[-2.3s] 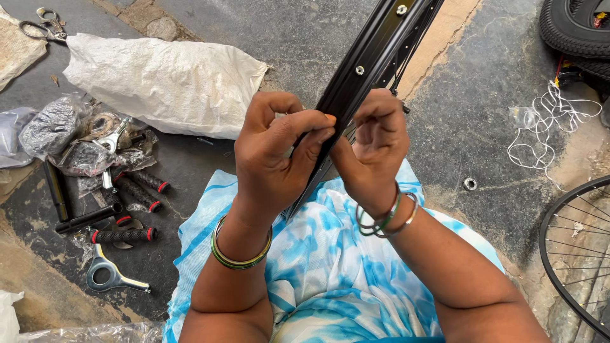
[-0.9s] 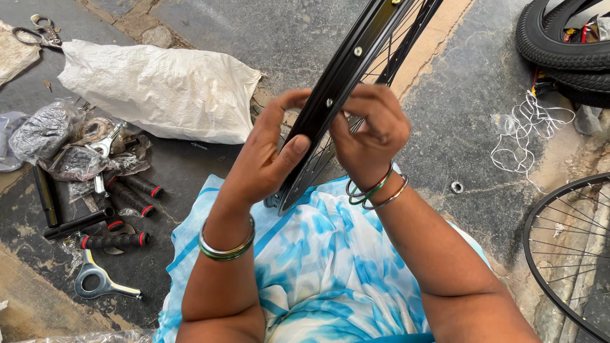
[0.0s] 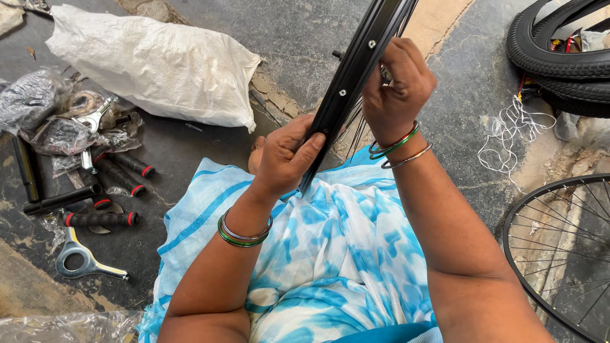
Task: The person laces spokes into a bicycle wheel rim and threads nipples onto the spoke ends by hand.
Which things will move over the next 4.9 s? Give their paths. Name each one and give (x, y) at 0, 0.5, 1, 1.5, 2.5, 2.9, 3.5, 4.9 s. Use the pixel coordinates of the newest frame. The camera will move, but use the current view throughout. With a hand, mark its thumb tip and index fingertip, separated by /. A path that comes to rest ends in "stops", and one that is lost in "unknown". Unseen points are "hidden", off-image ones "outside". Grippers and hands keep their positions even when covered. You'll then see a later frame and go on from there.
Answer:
black spoked bicycle wheel: (357, 71) (357, 79) (353, 80) (345, 103) (322, 108) (349, 96) (360, 104) (317, 187)
left hand: (323, 137)/(335, 119) (328, 133)/(336, 117) (325, 125)/(336, 103) (298, 130)/(304, 116) (270, 150)/(255, 153) (318, 121)/(328, 106) (347, 115)/(359, 101) (337, 123)/(329, 109)
right hand: (370, 49)/(368, 48) (379, 38)/(390, 49) (380, 35)/(382, 32) (468, 74)/(467, 91) (375, 123)/(378, 123) (438, 98)/(436, 90) (361, 98)/(335, 66) (329, 118)/(342, 97)

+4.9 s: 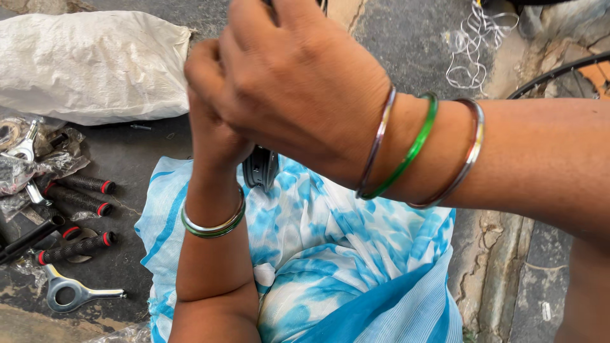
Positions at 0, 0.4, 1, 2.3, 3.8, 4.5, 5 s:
black spoked bicycle wheel: (260, 167) (283, 70) (306, 12) (310, 13) (290, 37) (319, 26) (299, 35)
left hand: (258, 86)/(251, 70) (266, 55)/(264, 48) (276, 69)/(274, 62) (272, 76)/(271, 57) (233, 67)/(186, 16) (288, 55)/(282, 25) (251, 60)/(232, 45)
right hand: (239, 83)/(244, 51) (341, 2)/outside (280, 78)/(282, 60) (292, 69)/(281, 43) (300, 109)/(307, 82) (304, 63)/(283, 9) (265, 108)/(273, 68)

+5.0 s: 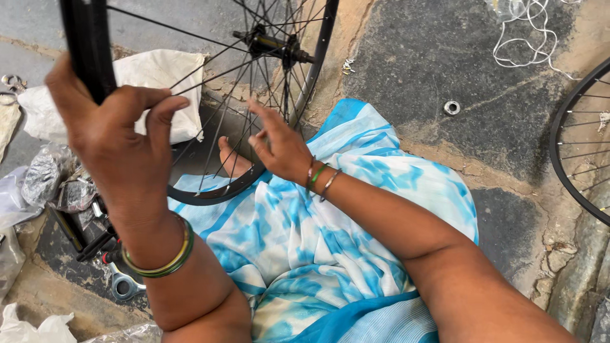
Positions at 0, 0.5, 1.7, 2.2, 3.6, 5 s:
black spoked bicycle wheel: (234, 71) (230, 81) (236, 85) (237, 77) (238, 81) (159, 97)
left hand: (185, 113)/(164, 105) (154, 95)/(128, 86) (200, 112)/(172, 103) (216, 112)/(189, 101) (212, 100)/(181, 101) (159, 139)/(162, 101)
right hand: (253, 133)/(255, 91) (274, 160)/(278, 148) (273, 121)/(281, 82) (292, 82)/(287, 59) (260, 133)/(246, 124) (237, 163)/(227, 158)

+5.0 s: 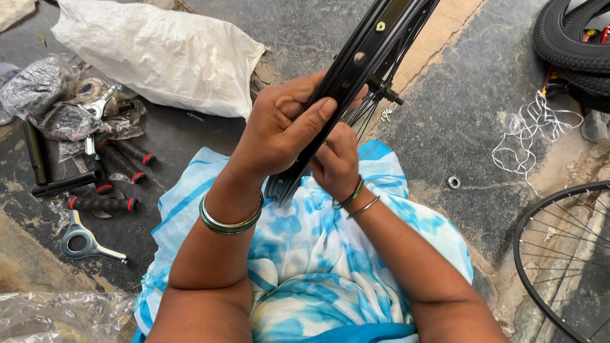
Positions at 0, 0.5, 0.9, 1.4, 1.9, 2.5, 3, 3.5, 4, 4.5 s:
black spoked bicycle wheel: (357, 71) (358, 83) (342, 89) (326, 81) (371, 82) (371, 82) (380, 60) (384, 62) (366, 78) (372, 74)
small silver spoke nipple: hidden hidden hidden hidden (452, 82) hidden hidden hidden hidden (347, 114)
left hand: (332, 103)/(352, 75) (333, 101)/(353, 80) (305, 107)/(307, 93) (287, 135)/(291, 117) (329, 137)/(343, 101) (341, 133)/(359, 100) (341, 136)/(358, 103) (335, 141)/(340, 134) (329, 138)/(343, 105) (346, 111)/(343, 73)
right hand: (309, 150)/(309, 142) (329, 132)/(327, 123) (416, 112)/(414, 110) (391, 128)/(393, 128) (461, 89)/(456, 77) (355, 114)/(332, 88) (342, 117)/(321, 86) (318, 122)/(296, 73) (352, 125)/(325, 91) (355, 115)/(349, 88)

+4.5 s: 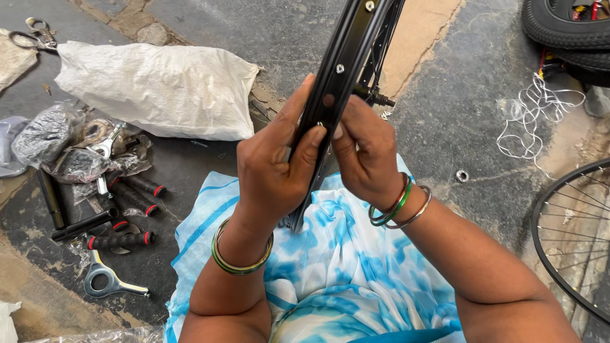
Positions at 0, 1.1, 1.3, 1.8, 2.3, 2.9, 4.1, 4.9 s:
black spoked bicycle wheel: (341, 81) (356, 69) (356, 69) (362, 73) (353, 74) (329, 78) (296, 105) (332, 95)
small silver spoke nipple: (320, 125) (330, 116) (331, 117) (335, 119) (340, 73) (347, 42) hidden hidden
left hand: (319, 122)/(311, 84) (321, 118)/(323, 105) (330, 126)/(323, 112) (315, 124)/(307, 95) (293, 137)/(299, 122) (296, 146)/(311, 129) (271, 145)/(274, 136) (302, 141)/(318, 121)
right hand: (331, 123)/(322, 97) (324, 115)/(337, 114) (323, 113)/(344, 117) (331, 120)/(341, 115) (344, 89)/(334, 65) (342, 51)/(348, 50) (375, 126)/(374, 121) (425, 100)/(416, 97)

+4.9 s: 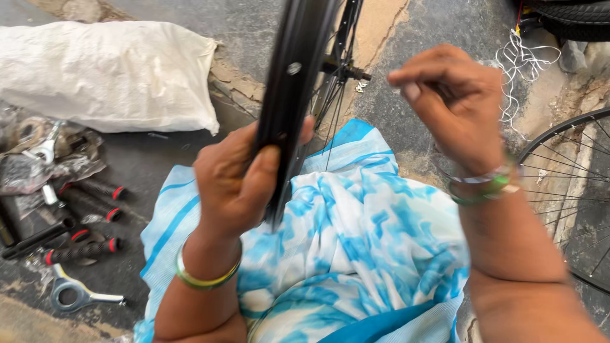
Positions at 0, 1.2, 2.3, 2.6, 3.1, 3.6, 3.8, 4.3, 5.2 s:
black spoked bicycle wheel: (300, 86) (314, 72) (287, 169) (305, 114) (326, 50) (331, 57) (334, 58) (331, 59) (328, 62)
small silver spoke nipple: (396, 90) hidden hidden (286, 117) (296, 112) (300, 117) (302, 119) (299, 120) (293, 121)
left hand: (269, 143)/(286, 118) (295, 149)/(306, 149) (283, 138)/(291, 125) (289, 113)/(279, 86) (293, 114)/(272, 95) (295, 119)/(300, 106) (294, 126)/(298, 106) (291, 124)/(299, 110) (281, 122)/(291, 105)
right hand: (407, 83)/(397, 80) (298, 152)/(276, 137) (315, 152)/(287, 126) (323, 93)/(310, 78) (293, 106)/(302, 106) (303, 112)/(291, 89) (299, 115)/(305, 109) (304, 116)/(297, 104) (293, 117)/(302, 109)

